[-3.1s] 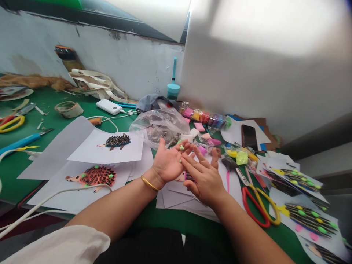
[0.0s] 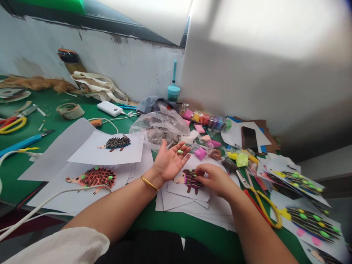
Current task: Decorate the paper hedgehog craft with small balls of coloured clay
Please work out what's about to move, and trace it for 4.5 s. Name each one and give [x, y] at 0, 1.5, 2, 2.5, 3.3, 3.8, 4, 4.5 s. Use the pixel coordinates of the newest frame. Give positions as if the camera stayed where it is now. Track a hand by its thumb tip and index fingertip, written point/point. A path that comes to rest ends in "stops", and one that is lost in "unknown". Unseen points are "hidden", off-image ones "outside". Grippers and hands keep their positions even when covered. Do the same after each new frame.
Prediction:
small green clay ball: hidden hidden hidden hidden [200, 166] [181, 171] [175, 165] [177, 165]
green clay piece: [180, 152] [181, 152] [189, 158] [198, 164] [196, 165] [192, 158] [185, 150] [183, 147]
left hand: [166, 140]/[183, 142] [177, 144]/[184, 144] [199, 160]/[201, 156] [200, 161]/[196, 168] [200, 163]/[195, 169] [180, 146]/[195, 152] [167, 141]/[188, 144] [164, 141]/[187, 143]
right hand: [199, 176]/[196, 177] [194, 177]/[193, 178] [197, 166]/[196, 161] [198, 166]/[197, 162] [203, 165]/[203, 168] [187, 173]/[181, 168] [180, 183]/[175, 166] [175, 196]/[174, 164]

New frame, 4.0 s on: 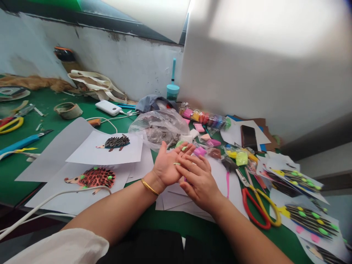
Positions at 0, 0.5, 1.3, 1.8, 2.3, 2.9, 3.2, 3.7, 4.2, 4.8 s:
small green clay ball: [175, 164] [176, 165] [179, 166] hidden hidden hidden hidden [179, 178] [200, 169] [197, 171]
green clay piece: [184, 149] [183, 147] [185, 149] [187, 150] [186, 150] [187, 151] [188, 152] [190, 156] [180, 148] [180, 149]
left hand: [166, 141]/[188, 143] [164, 140]/[187, 142] [167, 141]/[191, 143] [166, 141]/[190, 143] [166, 141]/[191, 144] [166, 141]/[191, 144] [167, 141]/[192, 145] [174, 144]/[197, 149] [167, 141]/[182, 142] [167, 141]/[182, 143]
right hand: [179, 183]/[175, 165] [175, 195]/[174, 164] [178, 188]/[177, 161] [176, 192]/[174, 167] [179, 188]/[175, 169] [177, 190]/[173, 170] [179, 185]/[175, 168] [184, 175]/[181, 176] [202, 168]/[200, 168] [198, 171]/[196, 171]

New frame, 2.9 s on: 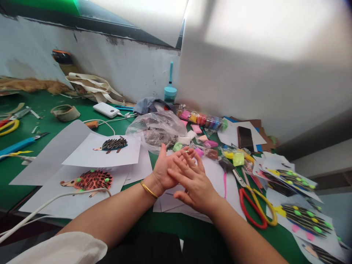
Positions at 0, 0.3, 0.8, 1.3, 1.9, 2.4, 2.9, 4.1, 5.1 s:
small green clay ball: hidden hidden [177, 179] [198, 170] [194, 173] [193, 172] [194, 173] hidden hidden
green clay piece: [185, 153] [185, 153] [188, 157] [178, 149] [178, 150] [178, 151] [181, 150] [196, 165] [183, 150]
left hand: [164, 143]/[188, 146] [165, 143]/[189, 146] [171, 145]/[194, 150] [165, 143]/[179, 143] [165, 143]/[180, 144] [165, 143]/[180, 145] [181, 151]/[183, 145] [199, 164]/[195, 169] [164, 144]/[185, 146]
right hand: [175, 192]/[171, 171] [176, 187]/[172, 170] [181, 177]/[179, 177] [199, 170]/[197, 169] [196, 172]/[194, 172] [194, 172]/[193, 172] [196, 172]/[193, 173] [198, 166]/[194, 167] [169, 195]/[168, 168]

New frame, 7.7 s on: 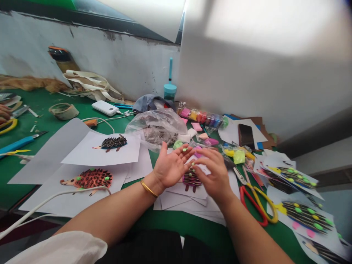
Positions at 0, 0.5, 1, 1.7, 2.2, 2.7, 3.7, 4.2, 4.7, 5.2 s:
small green clay ball: [193, 164] [202, 170] [203, 173] [202, 172] [201, 172] stops
green clay piece: [184, 150] [179, 147] [179, 147] [179, 148] [181, 148] [192, 156] [196, 160] [195, 159] [196, 161] [197, 163]
left hand: [166, 142]/[187, 144] [162, 140]/[181, 141] [162, 140]/[181, 141] [163, 140]/[181, 141] [178, 145]/[183, 143] [193, 156]/[191, 155] [198, 161]/[195, 168] [199, 160]/[196, 166] [198, 160]/[193, 169] [198, 160]/[198, 166]
right hand: [196, 166]/[194, 165] [203, 170]/[201, 171] [204, 173]/[204, 173] [203, 173]/[202, 174] [202, 170]/[201, 172] [202, 164]/[197, 158] [199, 165]/[195, 161] [198, 166]/[193, 158] [196, 168]/[193, 162] [198, 166]/[194, 160]

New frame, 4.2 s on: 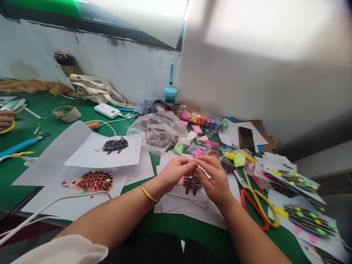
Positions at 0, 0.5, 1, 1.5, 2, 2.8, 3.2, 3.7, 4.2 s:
green clay piece: [195, 162] [196, 164] [197, 166] hidden hidden hidden [205, 163] [200, 177] [198, 177]
left hand: [199, 163]/[196, 169] [199, 163]/[194, 171] [199, 163]/[198, 169] [172, 145]/[194, 152] [168, 144]/[191, 149] [171, 147]/[195, 151] [165, 142]/[186, 145] [161, 141]/[180, 142] [162, 141]/[179, 142]
right hand: [199, 169]/[193, 161] [196, 170]/[194, 165] [199, 169]/[195, 163] [182, 180]/[176, 169] [178, 191]/[175, 166] [183, 178]/[178, 173] [205, 165]/[204, 163] [202, 178]/[200, 178] [200, 178]/[199, 178]

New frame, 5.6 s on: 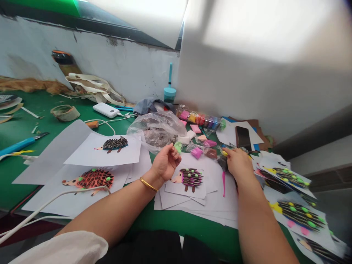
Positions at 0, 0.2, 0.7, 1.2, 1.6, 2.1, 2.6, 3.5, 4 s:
yellow clay in clear wrapper: [225, 153] [226, 152] [222, 145] [193, 157] [194, 157] [195, 157] [199, 159] [198, 159] [194, 159]
left hand: [174, 144]/[172, 151] [175, 145]/[172, 152] [180, 145]/[178, 153] [194, 158]/[188, 161] [194, 160]/[187, 155] [190, 156]/[188, 155] [194, 159]/[195, 158] [190, 160]/[194, 156] [193, 164]/[195, 160]
right hand: [230, 155]/[223, 150] [228, 155]/[224, 148] [225, 147]/[222, 144] [199, 159]/[195, 158] [200, 159]/[195, 158] [202, 159]/[198, 156] [196, 161]/[193, 152] [196, 162]/[196, 156] [195, 162]/[193, 161]

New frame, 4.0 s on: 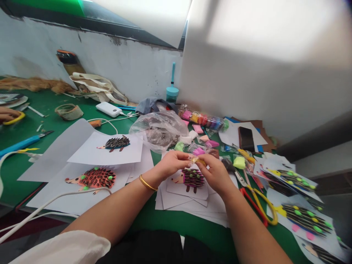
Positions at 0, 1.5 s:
left hand: [195, 165]/[197, 161] [192, 158]/[191, 159]

